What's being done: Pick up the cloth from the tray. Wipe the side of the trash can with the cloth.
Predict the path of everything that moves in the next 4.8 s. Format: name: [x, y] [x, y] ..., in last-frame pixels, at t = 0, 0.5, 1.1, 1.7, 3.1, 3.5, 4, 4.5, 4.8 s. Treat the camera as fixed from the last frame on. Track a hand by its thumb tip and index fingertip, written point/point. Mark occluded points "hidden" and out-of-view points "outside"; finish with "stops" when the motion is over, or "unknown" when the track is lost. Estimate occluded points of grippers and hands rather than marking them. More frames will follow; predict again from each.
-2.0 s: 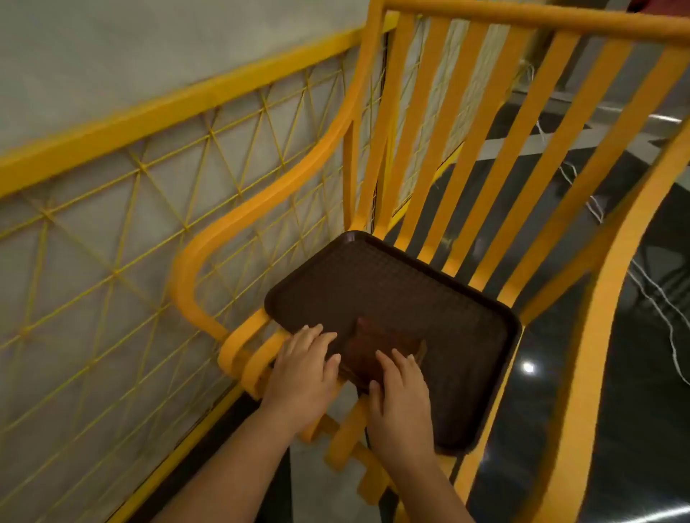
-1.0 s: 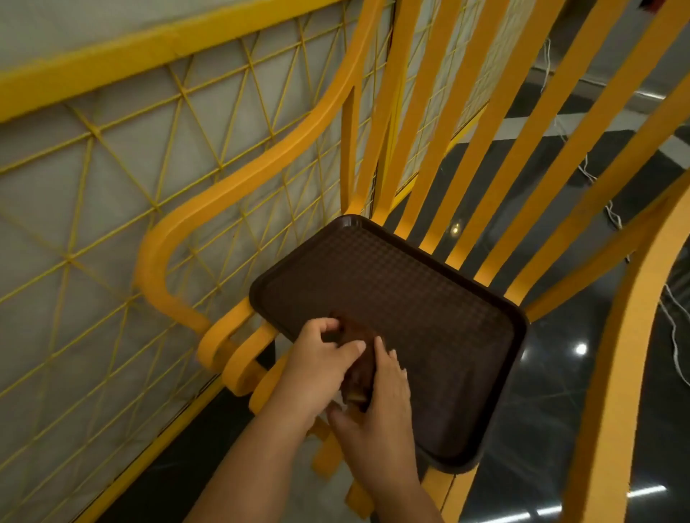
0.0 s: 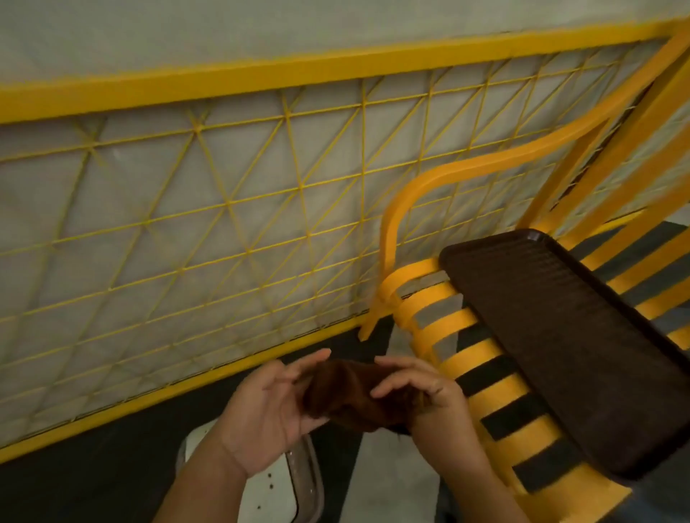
dark brown cloth: [356, 396] outside outside outside outside outside outside outside outside
left hand: [310, 371]/[334, 358] [283, 514]/[294, 473] outside outside outside outside outside outside outside
right hand: [381, 394]/[376, 394] [302, 520]/[293, 486] outside [314, 517]/[318, 494] outside outside outside [316, 521]/[321, 495] outside

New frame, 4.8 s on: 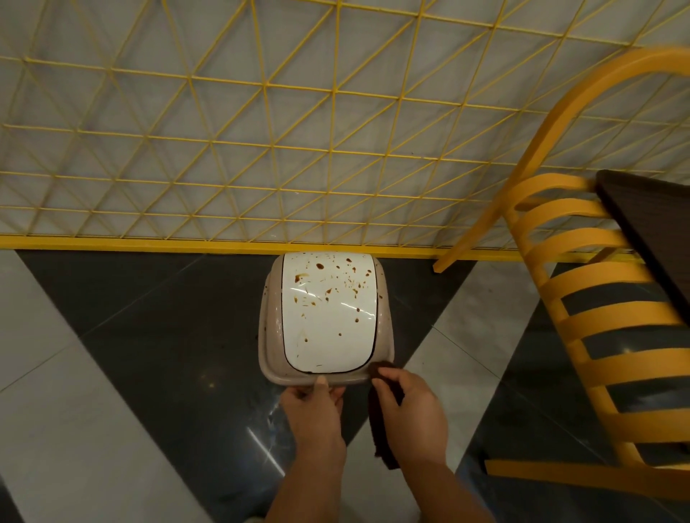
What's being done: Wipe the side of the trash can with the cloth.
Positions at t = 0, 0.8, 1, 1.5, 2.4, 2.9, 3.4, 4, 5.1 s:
dark brown cloth: [379, 414] [373, 386] [378, 358] [376, 376] [376, 404] [361, 419] [354, 410] [345, 448] [363, 470]
small beige trash can with white speckled swing lid: [328, 321] [329, 322] [330, 321] [329, 322] [333, 324] [339, 318] [333, 315] [336, 325] [344, 339]
left hand: [327, 373]/[309, 365] [323, 378]/[306, 372] [323, 380]/[307, 372] [328, 381]/[308, 372] [269, 381]/[267, 371] [302, 384]/[308, 383] [298, 377]/[294, 371] [317, 404]/[315, 394] [317, 417]/[314, 406]
right hand: [378, 378]/[380, 365] [377, 353]/[380, 339] [385, 328]/[389, 315] [382, 345]/[386, 333] [377, 377]/[377, 364] [366, 380]/[368, 368] [360, 372]/[365, 355] [340, 405]/[336, 397] [360, 435]/[357, 424]

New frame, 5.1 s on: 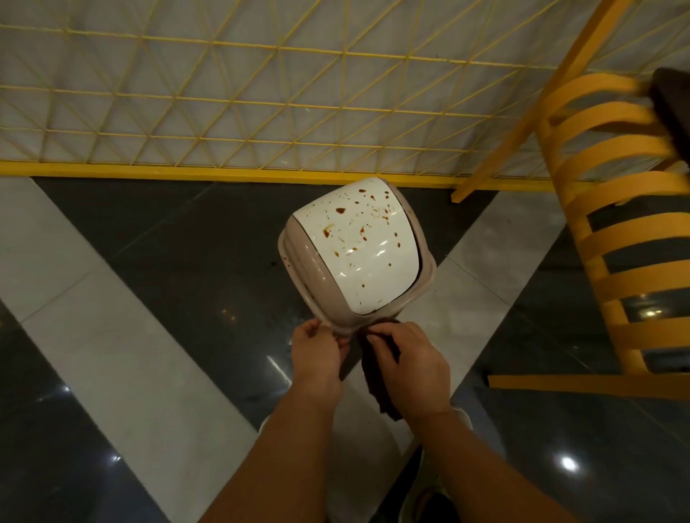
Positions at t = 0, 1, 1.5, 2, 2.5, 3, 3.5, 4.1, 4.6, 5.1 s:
dark brown cloth: [374, 369] [411, 333] [400, 338] [398, 349] [371, 375] [371, 358] [370, 342] [409, 343] [414, 347] [389, 362]
left hand: [331, 326]/[328, 318] [328, 320]/[320, 311] [331, 320]/[322, 310] [363, 329]/[365, 326] [346, 320]/[345, 315] [357, 323]/[351, 310] [356, 321]/[349, 308] [365, 340]/[366, 331] [309, 311]/[307, 307] [322, 316]/[315, 301]
right hand: [372, 340]/[369, 331] [418, 299]/[418, 290] [406, 302]/[405, 294] [406, 312]/[403, 304] [384, 338]/[383, 333] [388, 318]/[387, 312] [386, 311]/[386, 302] [431, 307]/[429, 302] [438, 312]/[438, 306] [401, 321]/[401, 316]

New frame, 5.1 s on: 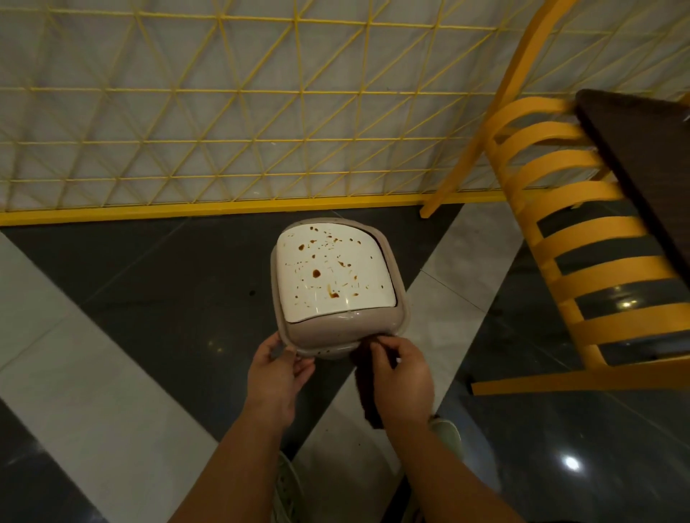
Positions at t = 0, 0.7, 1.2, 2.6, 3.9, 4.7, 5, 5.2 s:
dark brown cloth: [365, 382] [380, 367] [371, 351] [386, 347] [345, 377] [333, 360] [375, 328] [375, 332]
left hand: [298, 343]/[291, 328] [299, 343]/[292, 329] [301, 347]/[293, 315] [305, 344]/[295, 319] [317, 342]/[307, 329] stops
right hand: [374, 340]/[374, 335] [400, 331]/[403, 324] [385, 310]/[385, 299] [407, 308]/[405, 301] [353, 337]/[351, 333] [341, 325]/[342, 316] [386, 288]/[384, 278] [391, 294]/[389, 285]

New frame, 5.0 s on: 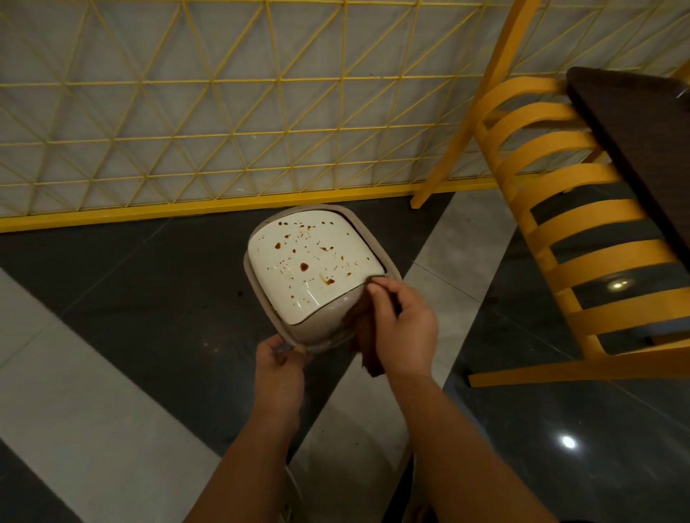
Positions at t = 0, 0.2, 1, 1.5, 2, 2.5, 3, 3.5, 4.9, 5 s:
dark brown cloth: [365, 328] [366, 332] [345, 372] [368, 357] [373, 349] [351, 383] [370, 363] [375, 353] [355, 361] [336, 370]
small beige trash can with white speckled swing lid: [320, 277] [320, 276] [317, 279] [320, 281] [306, 287] [305, 285] [307, 287] [311, 285] stops
left hand: [308, 345]/[292, 332] [308, 342]/[292, 330] [331, 346]/[307, 339] [294, 332]/[289, 325] [308, 345]/[299, 340] [312, 346]/[306, 337] [337, 361]/[330, 348] [270, 341]/[258, 326] [283, 343]/[272, 324] [285, 343]/[273, 323]
right hand: [375, 285]/[373, 275] [381, 291]/[379, 281] [355, 332]/[351, 326] [374, 321]/[370, 314] [377, 312]/[370, 306] [359, 338]/[356, 332] [377, 322]/[381, 312] [388, 317]/[390, 308] [368, 321]/[366, 314] [345, 331]/[342, 326]

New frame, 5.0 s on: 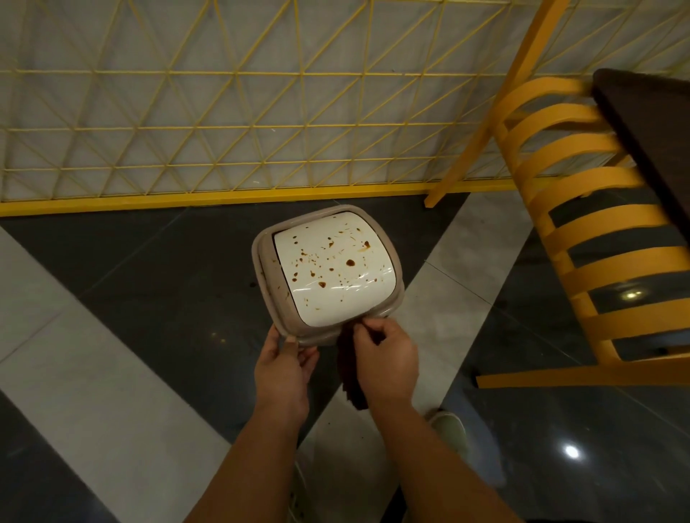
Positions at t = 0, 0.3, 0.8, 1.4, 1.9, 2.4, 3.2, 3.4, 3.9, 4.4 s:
dark brown cloth: [348, 362] [363, 358] [377, 339] [362, 352] [378, 346] [351, 361] [350, 311] [345, 334] [364, 316] [368, 298]
small beige trash can with white speckled swing lid: [328, 275] [327, 276] [328, 275] [329, 274] [323, 274] [312, 275] [306, 283] [305, 281] [312, 285] [314, 284]
left hand: [298, 333]/[287, 313] [295, 334]/[285, 313] [295, 335]/[284, 315] [298, 334]/[287, 315] [284, 334]/[261, 321] [319, 328]/[298, 321] [293, 335]/[264, 328] [293, 333]/[263, 326] [290, 327]/[269, 318] [308, 326]/[299, 327]
right hand: [358, 324]/[356, 320] [377, 320]/[376, 314] [394, 304]/[397, 297] [375, 315]/[376, 310] [393, 308]/[393, 302] [359, 322]/[358, 318] [356, 284]/[355, 268] [354, 318]/[353, 302] [369, 289]/[366, 271] [369, 299]/[372, 268]

